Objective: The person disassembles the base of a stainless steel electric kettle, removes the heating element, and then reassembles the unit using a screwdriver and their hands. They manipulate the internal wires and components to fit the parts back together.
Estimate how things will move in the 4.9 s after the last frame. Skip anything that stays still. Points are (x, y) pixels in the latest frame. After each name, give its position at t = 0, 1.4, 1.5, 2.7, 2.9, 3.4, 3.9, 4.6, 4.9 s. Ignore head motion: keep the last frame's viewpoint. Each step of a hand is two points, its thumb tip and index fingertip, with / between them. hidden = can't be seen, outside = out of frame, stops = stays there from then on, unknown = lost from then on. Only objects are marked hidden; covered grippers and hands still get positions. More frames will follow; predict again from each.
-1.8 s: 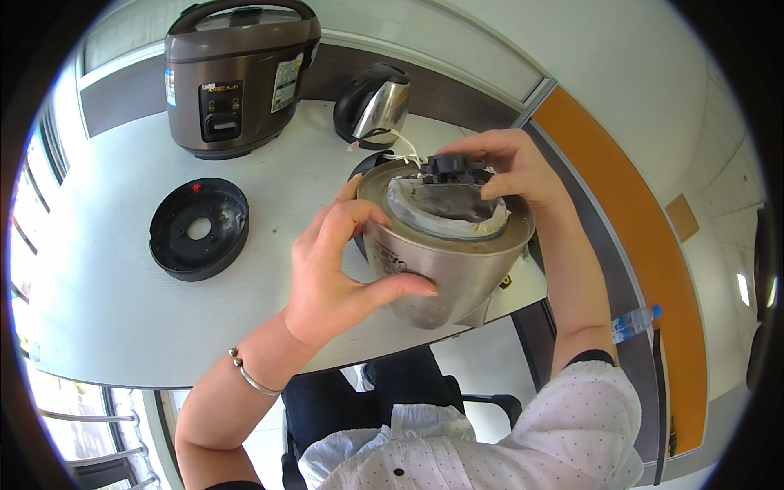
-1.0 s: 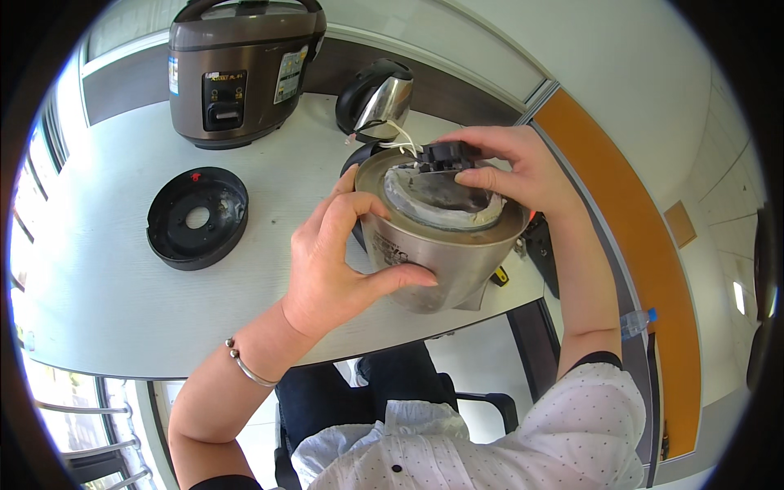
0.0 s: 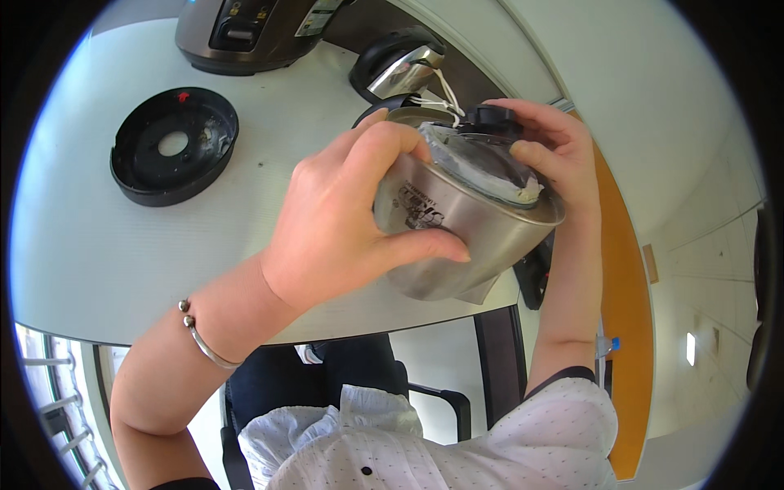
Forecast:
stainless steel kettle body with exposed base: (463, 208) (452, 171) (456, 174) (440, 190) (436, 185) (436, 184) (432, 174) (420, 174) (420, 175)
left hand: (446, 252)/(415, 153) (430, 241)/(398, 172) (426, 248)/(400, 180) (413, 172)/(406, 116) (404, 162)/(399, 111) (403, 139)/(380, 100) (386, 118)/(368, 92) (365, 91)/(332, 99) (366, 89)/(333, 97)
right hand: (506, 150)/(491, 102) (515, 190)/(517, 142) (515, 195)/(513, 150) (481, 216)/(494, 198) (472, 209)/(488, 196) (489, 172)/(497, 135) (496, 153)/(487, 149) (487, 144)/(478, 145) (488, 144)/(479, 145)

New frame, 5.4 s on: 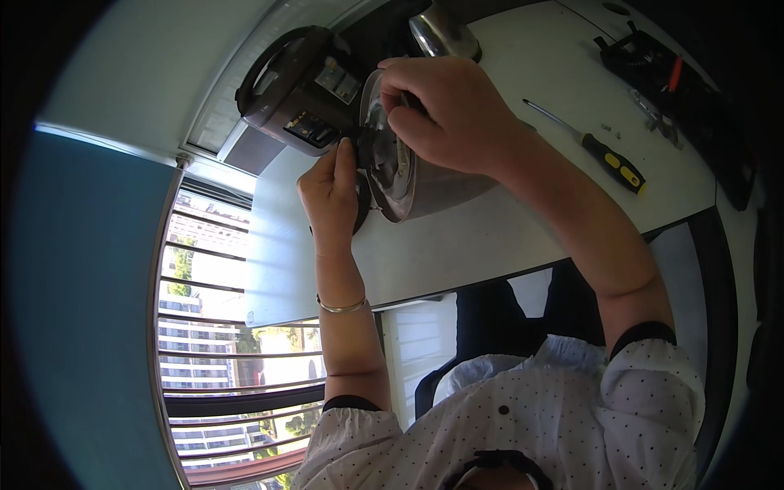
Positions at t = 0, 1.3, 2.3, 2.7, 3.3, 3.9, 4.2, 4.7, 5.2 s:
stainless steel kettle body with exposed base: (419, 153) (425, 132) (425, 132) (423, 133) (423, 134) (428, 127) (429, 124) (441, 114) (451, 109)
left hand: (345, 143)/(351, 154) (368, 114)/(369, 121) (380, 116)/(379, 110) (376, 122)/(374, 114) (354, 119)/(355, 122) (361, 101)/(359, 109) (367, 94)/(366, 109) (410, 102)/(385, 93) (390, 117)/(373, 92)
right hand: (399, 107)/(402, 105) (436, 91)/(428, 86) (450, 85)/(428, 75) (448, 94)/(436, 89) (409, 98)/(414, 87) (426, 81)/(427, 74) (435, 75)/(437, 71) (471, 52)/(464, 55) (506, 43)/(497, 52)

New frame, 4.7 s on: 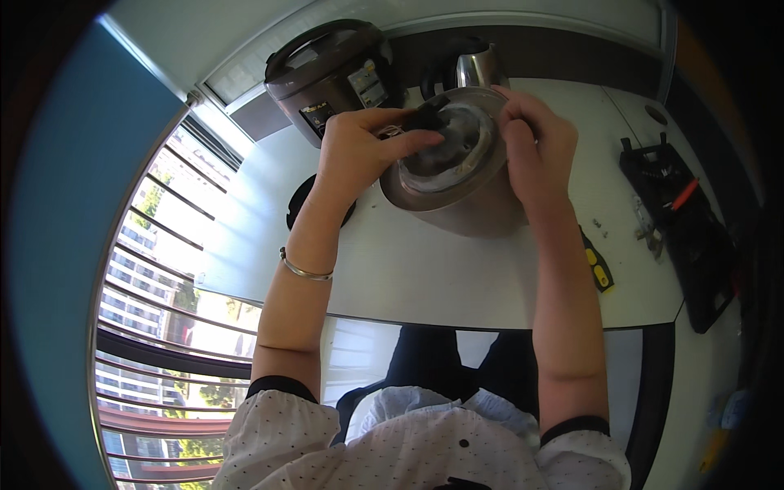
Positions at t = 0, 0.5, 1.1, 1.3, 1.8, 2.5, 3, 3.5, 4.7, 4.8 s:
stainless steel kettle body with exposed base: (453, 162) (465, 160) (473, 159) (475, 159) (476, 160) (463, 159) (442, 167) stops
left hand: (430, 139)/(410, 119) (406, 146)/(400, 115) (428, 147)/(425, 113) (434, 147)/(436, 118) (429, 139)/(433, 116) (414, 146)/(421, 123) (383, 159)/(384, 132) (372, 157)/(372, 133) (396, 147)/(384, 124) (396, 145)/(383, 124)
right hand: (507, 117)/(499, 116) (542, 119)/(530, 124) (551, 122)/(540, 123) (555, 124)/(543, 123) (555, 123)/(541, 121) (537, 131)/(526, 126) (489, 137)/(489, 132) (474, 135)/(485, 140) (474, 139)/(488, 151) (474, 138)/(487, 150)

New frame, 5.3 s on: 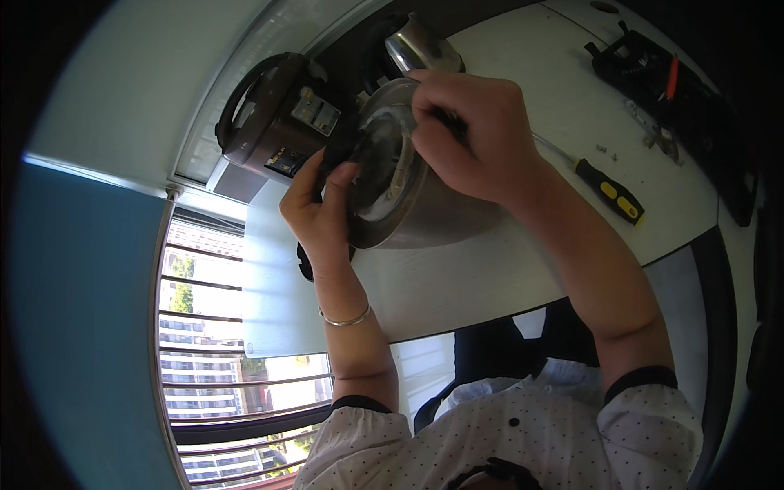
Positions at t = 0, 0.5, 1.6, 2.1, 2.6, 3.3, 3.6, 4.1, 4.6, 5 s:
stainless steel kettle body with exposed base: (407, 169) (408, 169) (424, 161) (481, 146) (452, 180) (469, 196) (469, 201) (449, 167) (442, 160) (419, 170)
small black-sleeved wire piece: hidden hidden hidden (480, 210) (493, 262) (540, 285) (536, 301) (524, 229) (529, 199) (509, 201)
left hand: (350, 164)/(331, 147) (351, 172)/(330, 146) (349, 183)/(354, 162) (376, 201)/(368, 169) (379, 232)/(356, 139) (434, 265)/(403, 171) (438, 270)/(404, 206) (406, 252)/(371, 199) (433, 229)/(387, 190) (437, 222)/(390, 185)
right hand: (413, 123)/(435, 129) (421, 114)/(442, 126) (496, 63)/(495, 84) (505, 56)/(505, 77) (491, 65)/(495, 87) (496, 78)/(487, 75) (489, 87)/(475, 75) (479, 61)/(453, 61) (466, 74)/(455, 66) (485, 76)/(470, 52)

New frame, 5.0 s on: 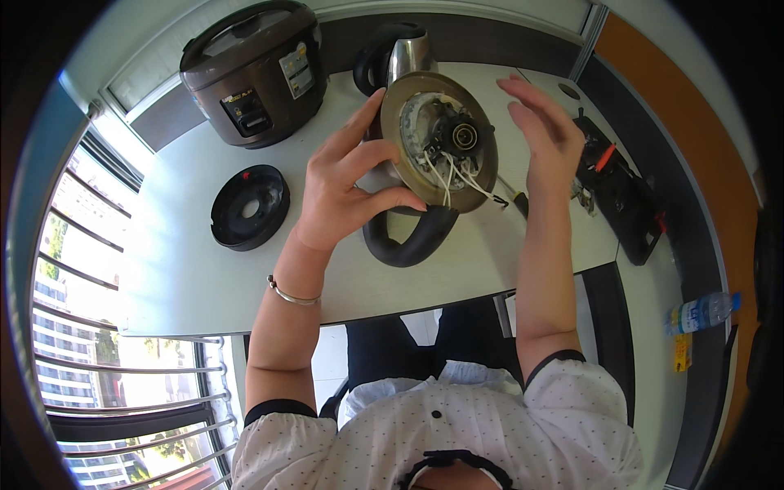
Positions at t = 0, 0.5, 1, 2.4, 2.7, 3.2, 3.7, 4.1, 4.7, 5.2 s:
stainless steel kettle body with exposed base: (429, 153) (415, 156) (419, 153) (418, 143) (406, 146) (411, 152) (429, 157) stops
small black-sleeved wire piece: (499, 200) hidden hidden (509, 143) (504, 137) (508, 110) (510, 103) stops
left hand: (421, 203)/(399, 155) (423, 199)/(399, 152) (427, 196)/(400, 150) (415, 186)/(380, 102) (402, 212)/(352, 80) (405, 200)/(360, 130) (432, 200)/(374, 147) stops
right hand: (506, 109)/(505, 89) (443, 161)/(438, 143) (449, 157)/(439, 130) (479, 138)/(462, 142) (472, 131)/(455, 136) (475, 113)/(459, 112) (493, 114)/(477, 106) (552, 125)/(554, 111) (499, 175)/(490, 151) (491, 169)/(479, 151)

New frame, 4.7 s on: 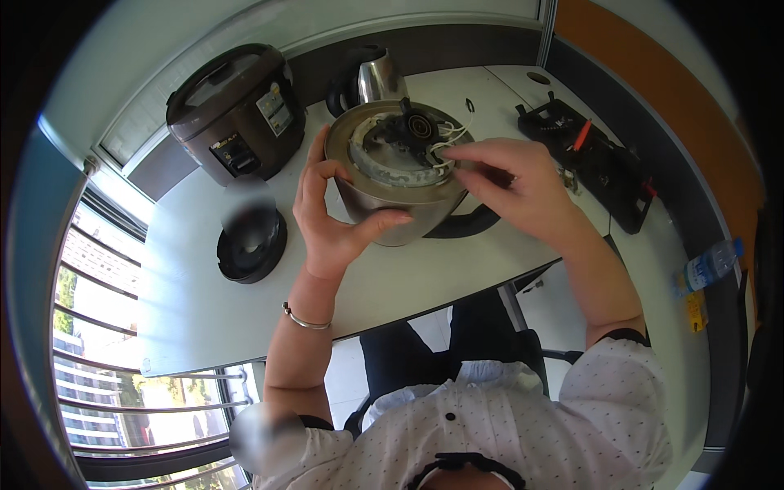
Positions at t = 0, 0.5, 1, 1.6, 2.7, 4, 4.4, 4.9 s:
left hand: (410, 218)/(345, 173) (410, 215)/(350, 174) (419, 209)/(353, 171) stops
right hand: (464, 175)/(451, 154) (456, 171)/(442, 156) (453, 170)/(443, 154) (464, 165)/(450, 152) (461, 155)/(449, 149) (453, 171)/(445, 153) (452, 155)/(446, 153) (453, 154)/(462, 146)

